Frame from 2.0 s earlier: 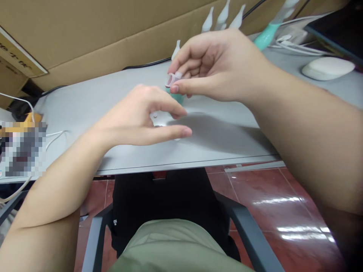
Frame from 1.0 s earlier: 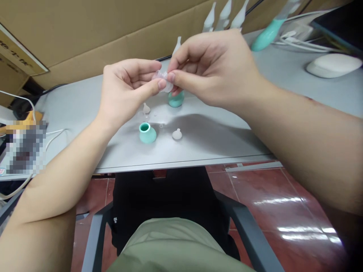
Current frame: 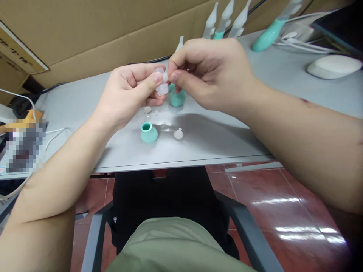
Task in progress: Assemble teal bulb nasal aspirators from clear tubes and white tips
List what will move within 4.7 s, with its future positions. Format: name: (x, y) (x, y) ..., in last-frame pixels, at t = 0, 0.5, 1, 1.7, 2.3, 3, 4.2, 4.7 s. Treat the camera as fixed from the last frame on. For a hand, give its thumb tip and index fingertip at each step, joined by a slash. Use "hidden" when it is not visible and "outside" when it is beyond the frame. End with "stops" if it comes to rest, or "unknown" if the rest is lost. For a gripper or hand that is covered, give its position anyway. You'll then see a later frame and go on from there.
left hand: (162, 75)/(167, 80) (157, 74)/(164, 77) (162, 80)/(164, 89) (166, 81)/(160, 72) (168, 84)/(159, 84) (168, 109)/(163, 81) (270, 58)/outside (165, 83)/(159, 72)
right hand: (173, 78)/(170, 82) (157, 78)/(172, 82) (158, 89)/(169, 85) (156, 79)/(171, 85) (153, 83)/(174, 88) (149, 99)/(169, 88) (152, 94)/(171, 83) (158, 81)/(163, 82)

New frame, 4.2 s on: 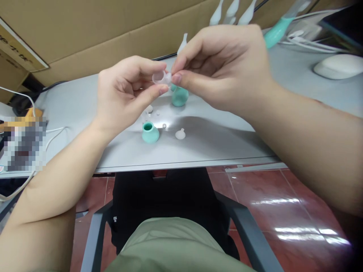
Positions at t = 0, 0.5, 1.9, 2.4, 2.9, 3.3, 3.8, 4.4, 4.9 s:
clear plastic tube connector: (161, 79) (160, 76) (164, 79) (163, 80) (161, 80) (164, 80) (157, 76) (169, 102) (173, 109)
small translucent valve plug: (169, 77) hidden (171, 77) (171, 77) (170, 79) (174, 76) (192, 55) (191, 94) (190, 117)
left hand: (286, 55)/outside (168, 82)/(162, 70) (175, 99)/(166, 72) (171, 96)/(166, 73) (169, 102)/(163, 73) (177, 87)/(161, 74) (158, 98)/(157, 73) (176, 116)/(170, 102) (166, 121)/(174, 110)
right hand: (154, 93)/(174, 82) (161, 80)/(167, 81) (177, 72)/(175, 79) (170, 76)/(178, 75) (169, 79)/(172, 83) (183, 69)/(186, 77) (196, 50)/(195, 59) (202, 110)/(201, 114) (198, 107)/(199, 112)

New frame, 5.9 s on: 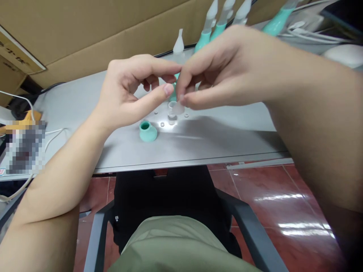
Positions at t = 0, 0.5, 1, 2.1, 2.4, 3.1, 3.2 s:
white pointed nozzle tip: (179, 107) (162, 80) (161, 70) (160, 69) (159, 69) (165, 77) (165, 80)
left hand: (181, 82)/(185, 82) (180, 89)/(160, 80) (165, 76)/(144, 77) (153, 90)/(148, 76) (155, 86)/(149, 78) (180, 86)/(158, 87) (176, 89)/(158, 87)
right hand: (186, 99)/(182, 108) (158, 97)/(169, 77) (164, 67)/(160, 77) (148, 79)/(164, 79) (139, 85)/(170, 79) (156, 92)/(176, 82) (164, 88)/(176, 85)

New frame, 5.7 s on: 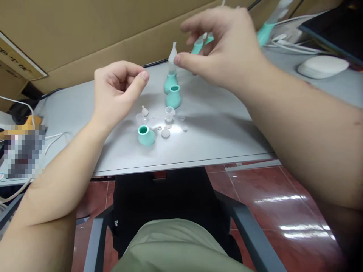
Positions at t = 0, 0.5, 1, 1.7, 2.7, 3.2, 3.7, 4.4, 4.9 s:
teal aspirator bulb: (171, 81) (173, 66) (139, 82) (120, 100) (116, 105) (115, 106) (110, 106) stops
white pointed nozzle tip: (173, 54) (187, 26) (162, 47) (135, 70) (141, 63) (133, 75) (131, 80) (126, 101) (126, 83)
clear plastic tube connector: (172, 68) (180, 47) (150, 66) (127, 88) (130, 84) (125, 96) (123, 97) (119, 104) (107, 103)
left hand: (160, 66)/(144, 81) (166, 68)/(147, 70) (155, 90)/(151, 82) (132, 114)/(131, 103) unknown
right hand: (172, 58)/(175, 32) (179, 47)/(187, 43) (130, 69)/(163, 62) (106, 90)/(133, 90) (119, 78)/(134, 70) (105, 92)/(133, 78) (108, 96)/(127, 88) (109, 97)/(125, 105) (105, 70)/(134, 86)

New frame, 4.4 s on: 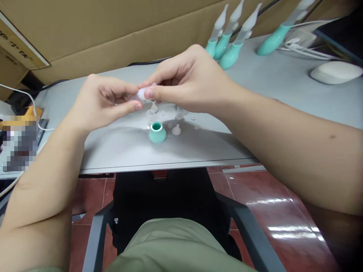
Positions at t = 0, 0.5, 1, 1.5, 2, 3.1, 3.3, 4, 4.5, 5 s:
white pointed nozzle tip: (143, 94) (153, 72) (153, 79) (144, 93) (129, 130) (126, 139) stops
clear plastic tube connector: (137, 97) (121, 95) (121, 115) (120, 115) (118, 113) (122, 91) (125, 83) (127, 85) (126, 93) (124, 96)
left hand: (146, 108)/(146, 101) (129, 113)/(124, 100) (126, 121)/(121, 118) (124, 121)/(122, 117) (117, 119)/(114, 119) (115, 126)/(117, 73) (125, 101)/(117, 62) (135, 95)/(125, 72) (135, 106)/(126, 83) (133, 113)/(122, 89)
right hand: (127, 89)/(141, 99) (131, 56)/(154, 78) (143, 90)/(151, 81) (126, 98)/(147, 95) (133, 126)/(131, 133) (121, 104)/(118, 91) (110, 118)/(110, 84) (126, 85)/(133, 87) (125, 90)/(134, 91) (130, 90)/(132, 95)

